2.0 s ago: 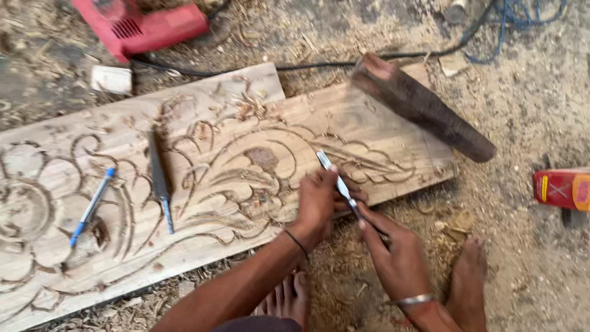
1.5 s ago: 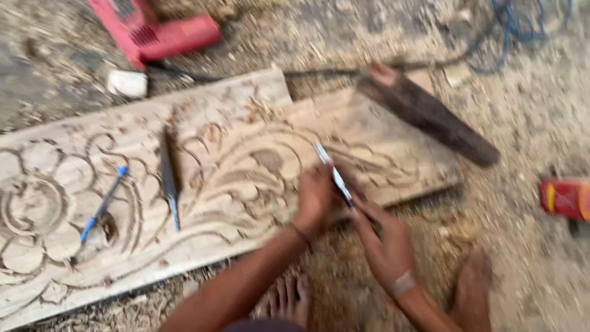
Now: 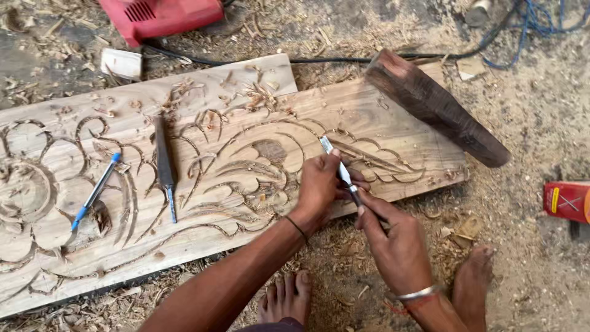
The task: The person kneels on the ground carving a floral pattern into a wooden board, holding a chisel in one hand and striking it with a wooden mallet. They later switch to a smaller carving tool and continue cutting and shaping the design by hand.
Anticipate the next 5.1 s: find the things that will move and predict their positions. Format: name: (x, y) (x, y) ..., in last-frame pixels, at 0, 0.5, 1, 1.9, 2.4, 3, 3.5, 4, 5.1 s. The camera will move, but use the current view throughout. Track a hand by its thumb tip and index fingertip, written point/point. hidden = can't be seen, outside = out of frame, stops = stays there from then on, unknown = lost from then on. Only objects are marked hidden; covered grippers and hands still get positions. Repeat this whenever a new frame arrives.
narrow steel chisel with black handle: (350, 185) (358, 195) (358, 192) (361, 191) (360, 187) (361, 186) (359, 182) (365, 185) (362, 193)
left hand: (342, 160)/(351, 176) (344, 160)/(354, 176) (343, 159)/(355, 173) (345, 155)/(353, 174) (342, 155)/(351, 174) (343, 149)/(354, 171) (339, 147)/(355, 161) (329, 169)/(329, 163) (320, 192)/(310, 170)
right hand: (371, 222)/(369, 202) (373, 225)/(372, 205) (375, 222)/(373, 200) (378, 219)/(374, 196) (374, 213)/(370, 197) (377, 215)/(374, 195) (376, 208)/(371, 189) (387, 218)/(384, 196) (388, 232)/(382, 208)

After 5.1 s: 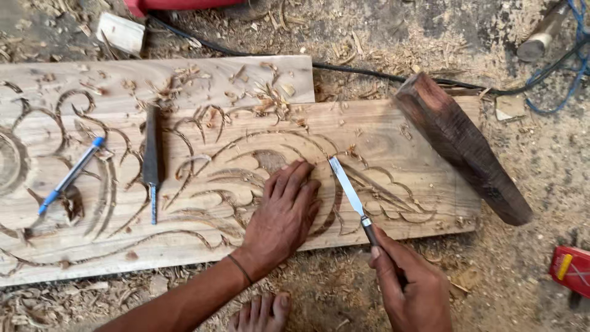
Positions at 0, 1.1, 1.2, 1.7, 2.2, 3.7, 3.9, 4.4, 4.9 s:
narrow steel chisel with black handle: (361, 213) (371, 214) (367, 209) (367, 206) (364, 195) (367, 176) (378, 191) (363, 195) (363, 194)
left hand: (317, 203)/(312, 178) (323, 203)/(315, 177) (322, 203)/(316, 176) (326, 203)/(318, 177) (325, 201)/(318, 176) stops
right hand: (380, 260)/(379, 233) (383, 247)/(383, 221) (385, 252)/(386, 225) (386, 243)/(388, 219) (389, 240)/(390, 215) (387, 211)/(387, 190) (397, 227)/(397, 210) (378, 235)/(378, 210) (384, 237)/(383, 208)

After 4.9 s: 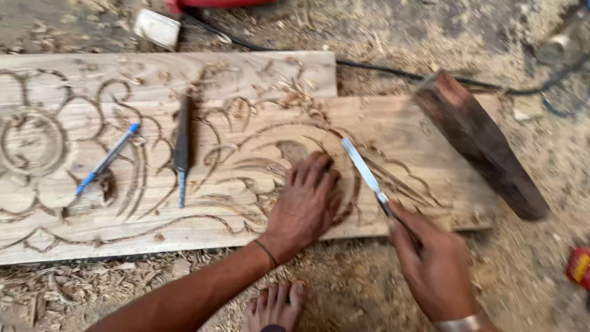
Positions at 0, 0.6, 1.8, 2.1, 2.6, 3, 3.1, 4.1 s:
narrow steel chisel with black handle: (378, 191) (379, 178) (384, 175) (387, 173) (379, 164) (386, 171) (393, 175) (392, 166)
right hand: (398, 234)/(398, 206) (403, 218)/(402, 195) (407, 208)/(409, 184) (407, 203)/(407, 180) (405, 195)/(402, 176) (404, 196)/(403, 178) (403, 197)/(402, 180) (413, 191)/(409, 171)

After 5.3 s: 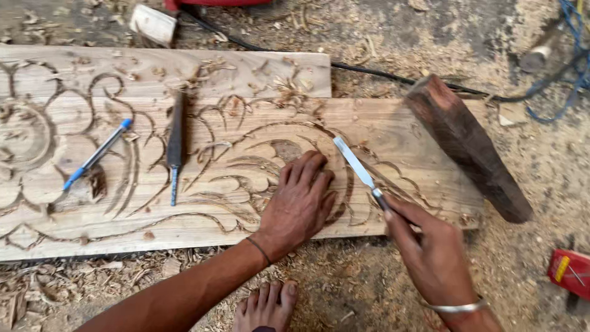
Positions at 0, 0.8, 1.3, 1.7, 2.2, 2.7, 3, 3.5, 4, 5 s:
narrow steel chisel with black handle: (372, 186) (371, 193) (371, 189) (375, 189) (368, 176) (369, 177) (375, 176) (368, 168) (362, 160) (419, 163)
left hand: (334, 196)/(327, 175) (337, 195)/(328, 173) (336, 194)/(328, 172) (336, 193)/(327, 171) (337, 194)/(327, 170) (335, 195)/(328, 171) (334, 195)/(328, 172) (339, 202)/(330, 179) (336, 203)/(329, 180) (287, 177)/(294, 151)
right hand: (394, 226)/(392, 204) (390, 232)/(390, 209) (389, 226)/(388, 204) (389, 218)/(389, 196) (390, 207)/(387, 187) (390, 210)/(389, 190) (397, 207)/(399, 190) (394, 201)/(393, 185) (395, 191)/(392, 171) (440, 190)/(435, 169)

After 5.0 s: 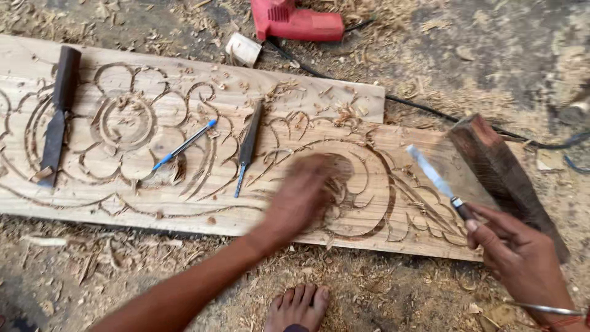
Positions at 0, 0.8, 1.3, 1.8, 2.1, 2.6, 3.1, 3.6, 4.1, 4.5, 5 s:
narrow steel chisel with black handle: (452, 196) (353, 197) (326, 251) (352, 218) (378, 192) (322, 210) (296, 211) (270, 210) (272, 212) (274, 212) (276, 208)
left hand: (323, 193)/(335, 169) (199, 112)/(192, 79) (182, 133)/(175, 99) (190, 118)/(187, 82) (235, 143)/(245, 109) (209, 225)/(220, 217) (242, 241)/(252, 235) (267, 218)/(276, 233) (270, 215)/(281, 236) (274, 217)/(279, 243) (272, 213)/(281, 236)
right hand: (472, 225)/(467, 205) (350, 227)/(345, 226) (321, 273)/(327, 266) (339, 238)/(338, 235) (360, 212)/(360, 207) (303, 235)/(301, 226) (279, 239)/(290, 223) (245, 239)/(266, 223) (251, 240)/(267, 227) (253, 245)/(271, 228) (253, 245)/(270, 229)

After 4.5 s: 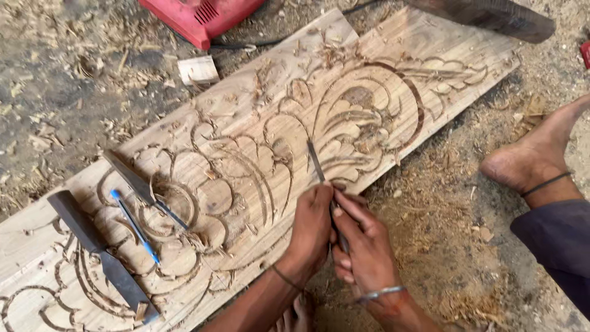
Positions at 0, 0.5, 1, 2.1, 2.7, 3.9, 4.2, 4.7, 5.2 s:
narrow steel chisel with black handle: (324, 182) (322, 178) (322, 171) (323, 167) (324, 159) (323, 166) (324, 164) (326, 158) (326, 142)
left hand: (326, 186)/(344, 202) (322, 184)/(343, 194) (327, 185)/(344, 192) (333, 164)/(343, 176) (333, 160)/(347, 178) (328, 174)/(346, 179) (327, 169)/(344, 178) (331, 166)/(347, 177) (330, 159)/(346, 170)
right hand: (337, 216)/(332, 195) (334, 216)/(330, 196) (339, 207)/(335, 186) (341, 196)/(332, 177) (348, 194)/(342, 176) (335, 196)/(332, 177) (339, 192)/(334, 172) (341, 185)/(335, 168) (341, 170)/(333, 156)

